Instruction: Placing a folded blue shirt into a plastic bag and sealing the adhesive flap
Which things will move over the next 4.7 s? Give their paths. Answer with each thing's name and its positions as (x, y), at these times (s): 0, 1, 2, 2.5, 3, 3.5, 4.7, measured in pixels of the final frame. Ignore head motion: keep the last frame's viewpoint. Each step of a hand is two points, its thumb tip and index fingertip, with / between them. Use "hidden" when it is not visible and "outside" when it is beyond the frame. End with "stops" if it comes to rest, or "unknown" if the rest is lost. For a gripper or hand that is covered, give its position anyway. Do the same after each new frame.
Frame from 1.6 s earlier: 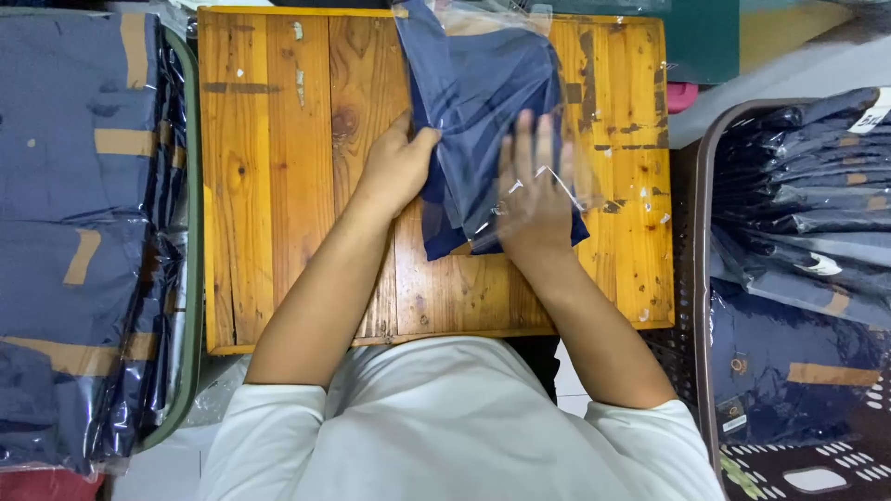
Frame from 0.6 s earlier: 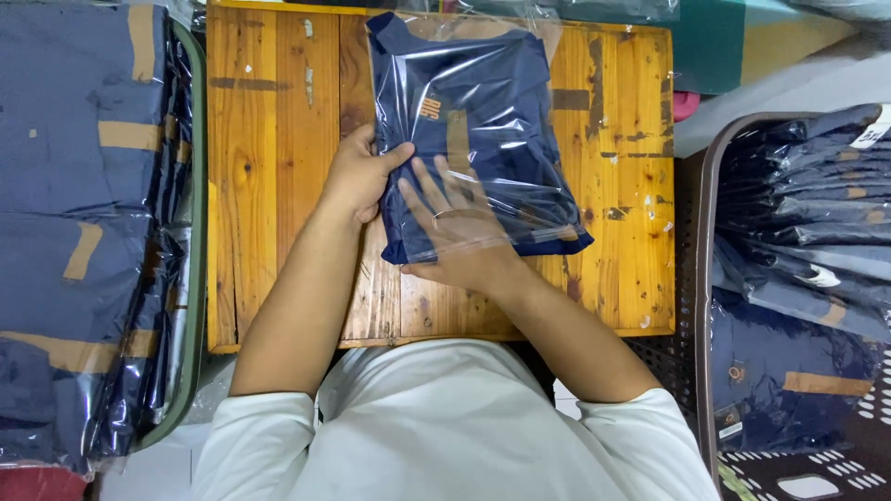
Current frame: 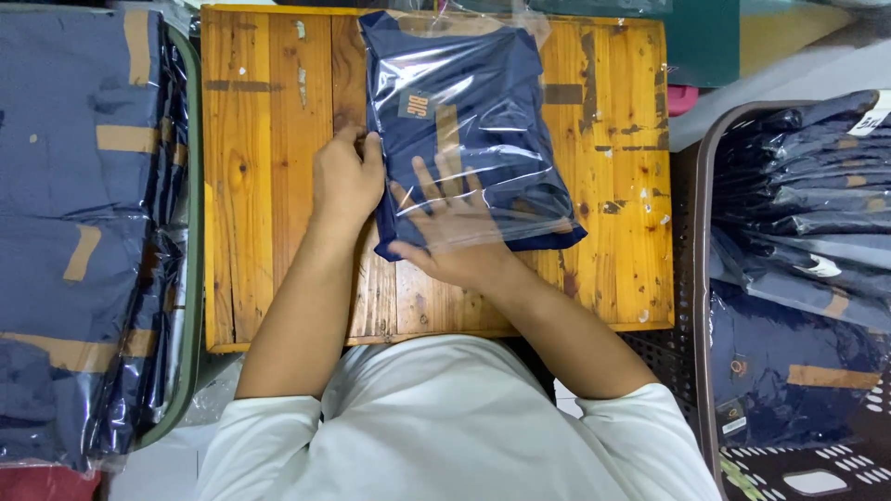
left hand: (371, 131)/(370, 132) (400, 129)/(401, 143) (402, 124)/(405, 128) (398, 125)/(402, 127) (403, 155)/(405, 156) (401, 151)/(365, 98) (501, 238)/(503, 168)
right hand: (392, 249)/(392, 185) (450, 189)/(451, 169) (440, 201)/(411, 147) (418, 184)/(465, 141) (464, 254)/(492, 208) (425, 278)/(430, 222) (550, 216)/(554, 191)

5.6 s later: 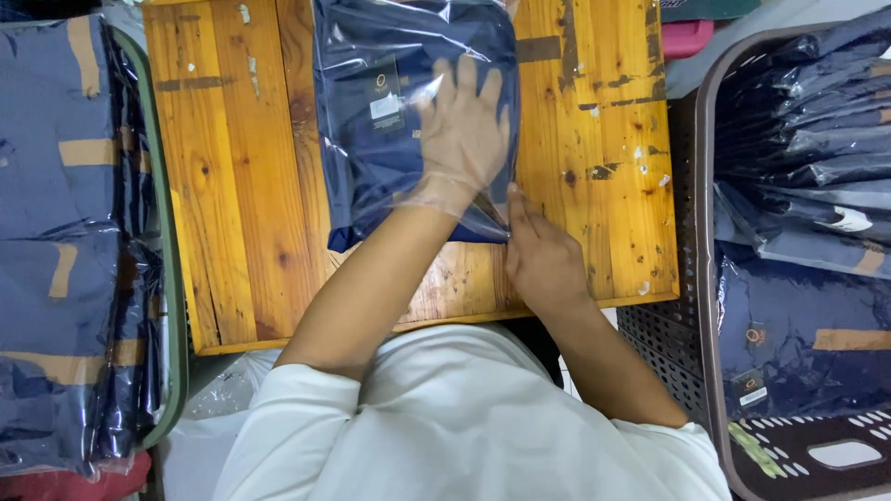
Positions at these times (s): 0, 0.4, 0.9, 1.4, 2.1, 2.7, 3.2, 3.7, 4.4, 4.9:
folded navy blue shirt: (418, 117) (417, 113) (425, 96) (424, 98) (423, 100) (424, 95) (428, 91) (428, 87) (420, 99) (425, 99)
clear plastic bag: (418, 107) (417, 106) (425, 89) (424, 94) (424, 95) (424, 89) (429, 85) (429, 83) (420, 99) (425, 99)
left hand: (506, 109)/(494, 69) (501, 118)/(507, 56) (511, 88)/(519, 32) (515, 83)/(507, 18) (522, 90)/(513, 39) (518, 104)/(505, 40) (452, 35)/outside (530, 60)/outside (522, 105)/(505, 47) (492, 149)/(474, 89)
right hand: (519, 231)/(513, 190) (511, 236)/(511, 193) (480, 130)/(505, 75) (490, 130)/(475, 111) outside/(529, 9) (501, 31)/outside (511, 20)/(506, 15) (532, 14)/outside (509, 17)/(529, 28) (521, 22)/(530, 21)

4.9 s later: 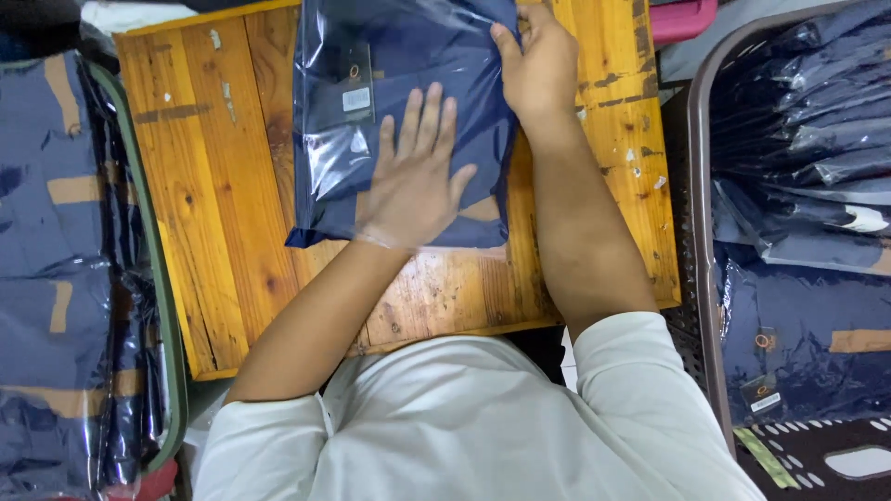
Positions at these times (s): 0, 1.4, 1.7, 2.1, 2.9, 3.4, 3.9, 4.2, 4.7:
folded navy blue shirt: (402, 114) (399, 101) (394, 103) (405, 111) (409, 102) (401, 107) (386, 102) (389, 123) (400, 132)
clear plastic bag: (402, 114) (399, 101) (394, 103) (405, 111) (409, 102) (401, 107) (386, 102) (389, 123) (400, 132)
left hand: (473, 164)/(452, 102) (308, 110)/(301, 107) (344, 124)/(307, 71) (339, 139)/(280, 103) (314, 142)/(307, 136) (343, 168)/(292, 154) (356, 94)/(285, 47) (361, 133)/(297, 75) (358, 37)/outside
right hand: (499, 26)/(509, 23) (491, 67)/(519, 28) (481, 122)/(517, 47) (486, 158)/(527, 79) (506, 122)/(518, 89) (511, 137)/(537, 126) (433, 111)/(447, 37) (427, 160)/(457, 89) (405, 50)/outside

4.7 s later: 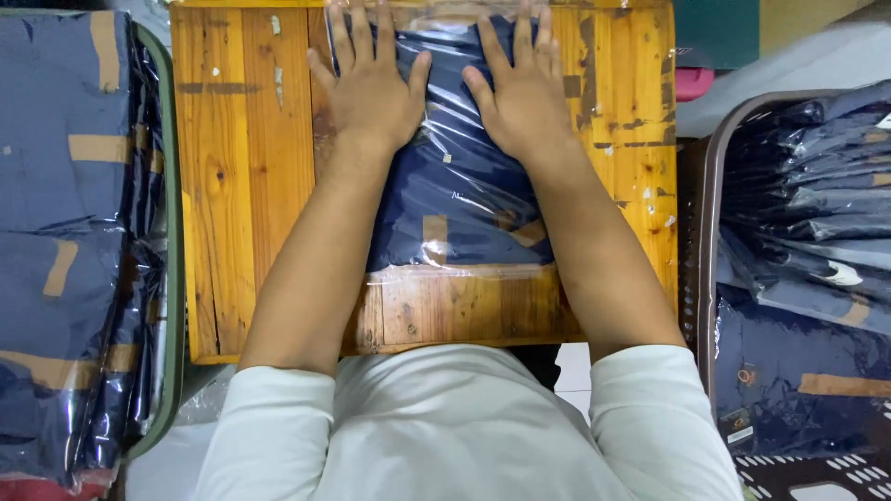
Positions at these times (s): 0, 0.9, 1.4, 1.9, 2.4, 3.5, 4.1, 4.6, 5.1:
folded navy blue shirt: (445, 142) (442, 142) (441, 140) (444, 142) (444, 142) (437, 140) (438, 137) (424, 111) (424, 98)
clear plastic bag: (445, 142) (442, 138) (441, 137) (444, 141) (444, 141) (437, 140) (438, 137) (425, 118) (425, 112)
left hand: (426, 49)/outside (401, 134)/(368, 69) (404, 184)/(359, 119) (400, 267)/(420, 216) (370, 270)/(367, 211) (340, 213)/(333, 175) (340, 223)/(338, 180) (343, 228)/(346, 182) (410, 244)/(412, 195)
right hand: (468, 68)/(484, 12) (511, 123)/(537, 63) (489, 185)/(531, 125) (493, 263)/(490, 208) (520, 263)/(510, 209) (415, 256)/(420, 198) (421, 247)/(407, 186) (390, 236)/(393, 152) (442, 220)/(456, 147)

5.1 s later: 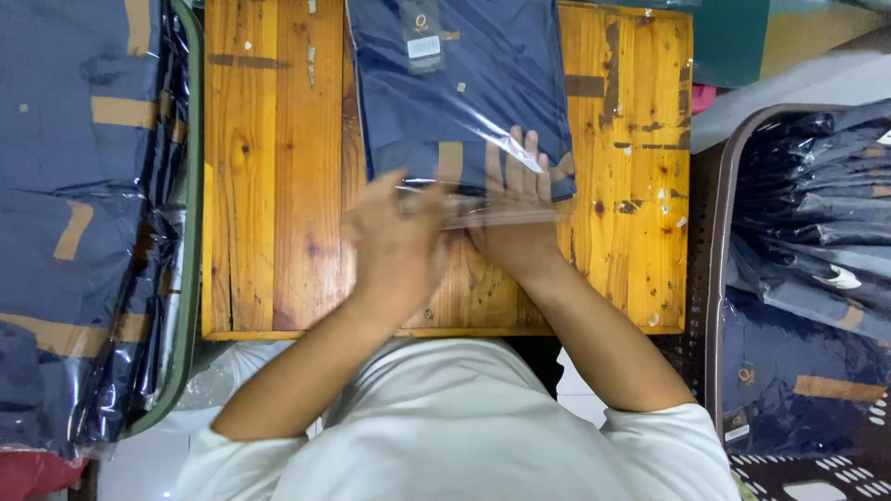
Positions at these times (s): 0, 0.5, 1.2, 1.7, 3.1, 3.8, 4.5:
folded navy blue shirt: (462, 84) (469, 74) (475, 78) (475, 74) (474, 84) (489, 85) (479, 88)
clear plastic bag: (462, 97) (470, 89) (477, 96) (477, 93) (475, 100) (490, 101) (479, 105)
left hand: (440, 226)/(450, 175) (484, 181)/(482, 130) (592, 205)/(594, 189) (456, 145)/(429, 87) (473, 147)/(441, 87) (493, 191)/(490, 128) (393, 75)/(365, 101)
right hand: (467, 207)/(491, 134) (517, 163)/(528, 147) (469, 167)/(478, 118) (476, 225)/(501, 168) (565, 149)/(581, 156) (576, 124)/(575, 112) (579, 77)/(575, 95)

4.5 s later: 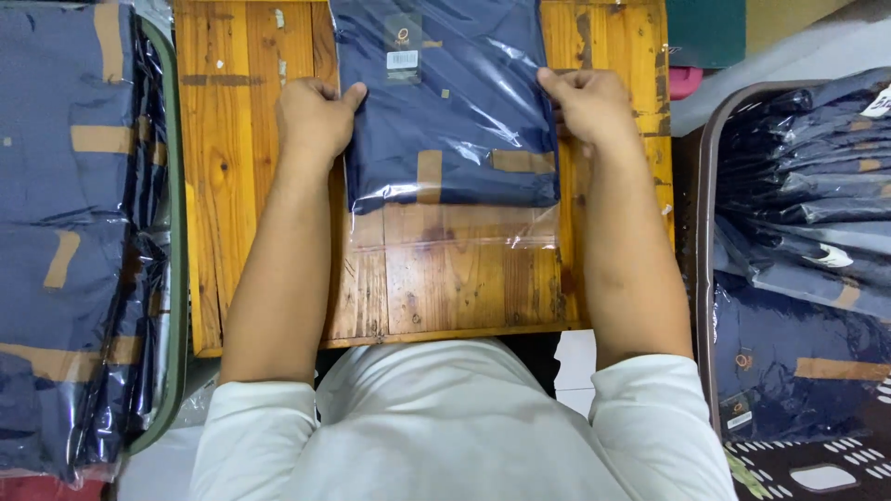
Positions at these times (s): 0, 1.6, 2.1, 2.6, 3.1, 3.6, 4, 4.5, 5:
folded navy blue shirt: (445, 92) (492, 167) (444, 171) (451, 190) (450, 185) (450, 179) (446, 178) (444, 177) (447, 164)
clear plastic bag: (447, 109) (492, 173) (445, 184) (450, 202) (450, 197) (450, 191) (447, 189) (445, 187) (448, 174)
left hand: (360, 86)/(334, 114) (473, 191)/(538, 146) (325, 243)/(334, 223) (350, 146)/(357, 153) (344, 99)/(326, 77) (359, 87)/(329, 48) (430, 110)/(401, 56) (350, 130)/(323, 90) (342, 155)/(335, 129)
right hand: (542, 73)/(541, 91) (510, 241)/(494, 162) (530, 165)/(538, 142) (544, 107)/(534, 119) (541, 83)/(544, 109) (537, 86)/(583, 40) (451, 135)/(480, 77) (522, 115)/(550, 86) (550, 109)/(558, 102)

